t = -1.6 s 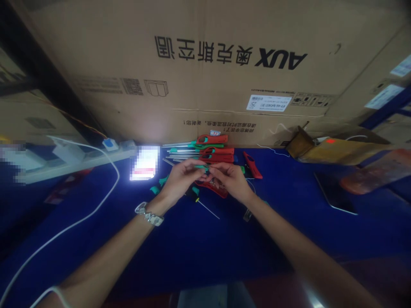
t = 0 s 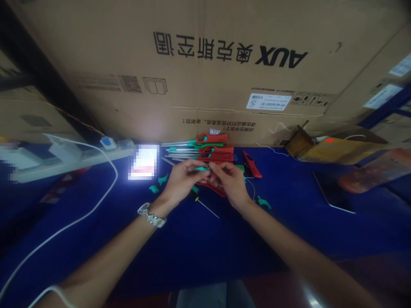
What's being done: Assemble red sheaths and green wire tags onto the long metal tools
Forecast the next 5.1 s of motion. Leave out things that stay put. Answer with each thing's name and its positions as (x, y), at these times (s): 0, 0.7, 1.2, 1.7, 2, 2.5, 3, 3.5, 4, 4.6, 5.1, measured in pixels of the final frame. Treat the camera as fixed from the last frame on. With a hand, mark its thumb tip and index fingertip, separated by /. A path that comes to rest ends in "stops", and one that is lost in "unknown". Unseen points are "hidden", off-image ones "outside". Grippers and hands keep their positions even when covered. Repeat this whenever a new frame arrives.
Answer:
red plastic lighter casing half: (214, 185) (214, 185) (214, 185) (214, 185) (214, 185) (214, 185) (214, 185) (214, 185) (211, 181) (216, 181) (216, 173)
green plastic trigger piece: (202, 169) (201, 166) (205, 166) (204, 165) (203, 167) (203, 171) (202, 177) (202, 179) (201, 178) (203, 178) (207, 168)
left hand: (211, 173)/(206, 166) (210, 170)/(204, 161) (206, 167)/(206, 162) (204, 164)/(201, 157) (206, 163)/(198, 161) (207, 168)/(200, 164) (204, 173)/(200, 173) (203, 176)/(202, 174) (203, 179)/(200, 175) (205, 182)/(205, 178) (209, 172)/(202, 166)
right hand: (211, 163)/(215, 172) (211, 167)/(211, 169) (214, 165)/(215, 168) (214, 166)/(216, 168) (210, 171)/(213, 173) (208, 177)/(208, 176) (208, 182)/(207, 184) (207, 183)/(207, 186) (213, 193)/(203, 187) (211, 188)/(209, 177) (212, 179)/(210, 168)

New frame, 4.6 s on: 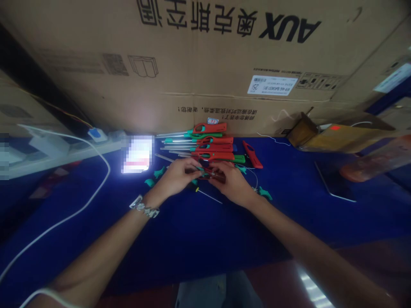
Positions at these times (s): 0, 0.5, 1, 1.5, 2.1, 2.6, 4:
red plastic lighter casing half: (215, 173) (214, 165) (214, 159) (213, 159) (212, 162) stops
green plastic trigger piece: (201, 169) (205, 159) (207, 157) (208, 158) (207, 162) (207, 161) (187, 150)
left hand: (203, 174)/(203, 170) (207, 164)/(199, 158) (205, 159)/(203, 157) (207, 160)/(205, 158) (205, 162)/(205, 161) (205, 162)/(204, 161) (187, 152)/(185, 151)
right hand: (210, 180)/(207, 169) (211, 171)/(209, 160) (212, 168)/(211, 156) (211, 169)/(210, 157) (209, 173)/(209, 156) (209, 173)/(210, 156) (211, 175)/(208, 162)

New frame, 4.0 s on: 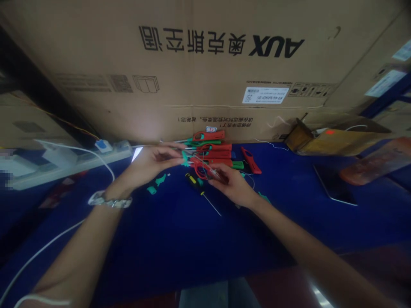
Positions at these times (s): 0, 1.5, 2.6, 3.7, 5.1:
green plastic trigger piece: (186, 158) (200, 169) (204, 165) stops
left hand: (186, 161)/(184, 159) (202, 168)/(202, 167) (207, 165)/(203, 165) (209, 169)/(205, 170) (209, 169)/(207, 170)
right hand: (210, 181)/(207, 169) (217, 167)/(219, 151) (209, 175)/(210, 175) (210, 176)/(215, 177) (204, 170)/(208, 168)

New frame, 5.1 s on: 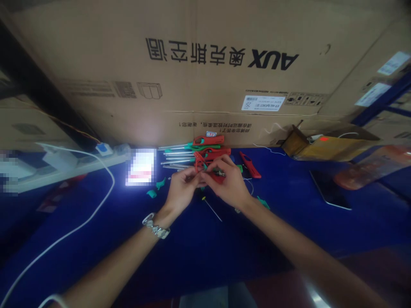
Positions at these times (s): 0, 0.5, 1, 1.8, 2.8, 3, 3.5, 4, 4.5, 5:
red plastic lighter casing half: (211, 172) (211, 179) (214, 184) (214, 186) (198, 190) (193, 191) (193, 193) (199, 195) (199, 195) (201, 192)
green plastic trigger piece: (205, 169) (205, 170) (209, 173) (210, 175) (196, 175) (191, 176) (193, 178) (198, 181) (198, 180) (200, 178)
long metal tube with wires: hidden hidden hidden hidden (204, 173) (204, 173) (204, 173) (203, 173) (200, 158) (228, 143)
left hand: (210, 173)/(208, 174) (209, 170)/(206, 174) (211, 174)/(210, 175) (212, 176)/(210, 177) (200, 176)/(201, 176) (194, 176)/(197, 176) (197, 178)/(198, 179) (201, 181)/(202, 182) (201, 180)/(200, 184) (202, 178)/(203, 181)
right hand: (205, 174)/(209, 172) (208, 174)/(212, 174) (213, 169)/(213, 167) (213, 169)/(213, 168) (219, 173)/(218, 174) (216, 170)/(213, 169) (209, 171)/(206, 169) (212, 178)/(209, 175) (209, 160)/(212, 164) (212, 155)/(217, 158)

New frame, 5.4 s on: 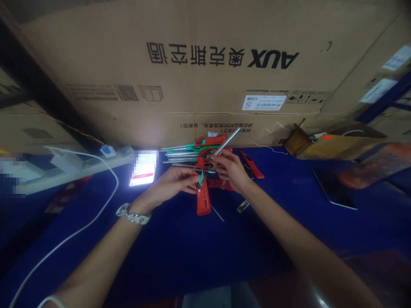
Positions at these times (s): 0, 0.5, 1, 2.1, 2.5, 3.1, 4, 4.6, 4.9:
red plastic lighter casing half: (203, 192) (203, 192) (205, 189) (210, 193) (213, 193) (212, 192) (214, 186) (212, 181) (213, 181)
long metal tube with wires: (227, 141) (216, 142) (203, 148) (182, 151) (179, 154) (170, 153) (167, 155) (163, 153) (162, 153)
left hand: (204, 179)/(205, 180) (205, 179)/(205, 181) (203, 175)/(205, 174) (194, 159)/(195, 163) (196, 160)/(194, 168) (197, 162)/(195, 164) (196, 162)/(193, 163) (192, 158)/(191, 160) (192, 158)/(191, 160)
right hand: (209, 156)/(214, 160) (206, 162)/(214, 168) (203, 167)/(210, 174) (193, 170)/(200, 177) (192, 174)/(203, 180) (195, 172)/(199, 179) (209, 173)/(201, 168) (207, 176)/(206, 170) (206, 173)/(207, 175)

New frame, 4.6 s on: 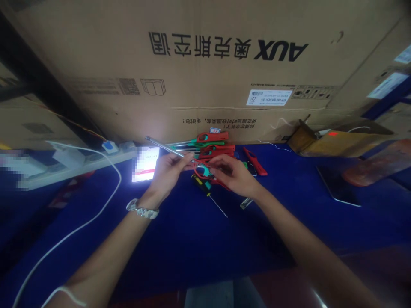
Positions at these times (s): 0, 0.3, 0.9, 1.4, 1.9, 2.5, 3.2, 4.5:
red plastic lighter casing half: (215, 177) (217, 177) (210, 171) (207, 166) (207, 167) (211, 174) (206, 179) (209, 176)
green plastic trigger piece: (205, 171) (206, 171) (198, 165) (196, 160) (194, 161) (199, 166) (194, 171) (197, 169)
long metal tube with wires: (167, 148) (166, 148) (155, 146) (149, 146) (149, 145) (156, 144) (163, 147) (163, 148)
left hand: (196, 154)/(194, 155) (195, 153)/(194, 155) (187, 149)/(184, 152) (181, 146)/(178, 151) (180, 146)/(179, 149) (186, 149)/(184, 150) (188, 152)/(187, 157) (190, 152)/(187, 159)
right hand: (211, 172)/(210, 166) (210, 169)/(211, 171) (213, 169)/(210, 165) (213, 171)/(214, 170) (213, 169)/(211, 158) (211, 168)/(208, 169) (203, 175)/(207, 178) (210, 158)/(211, 158)

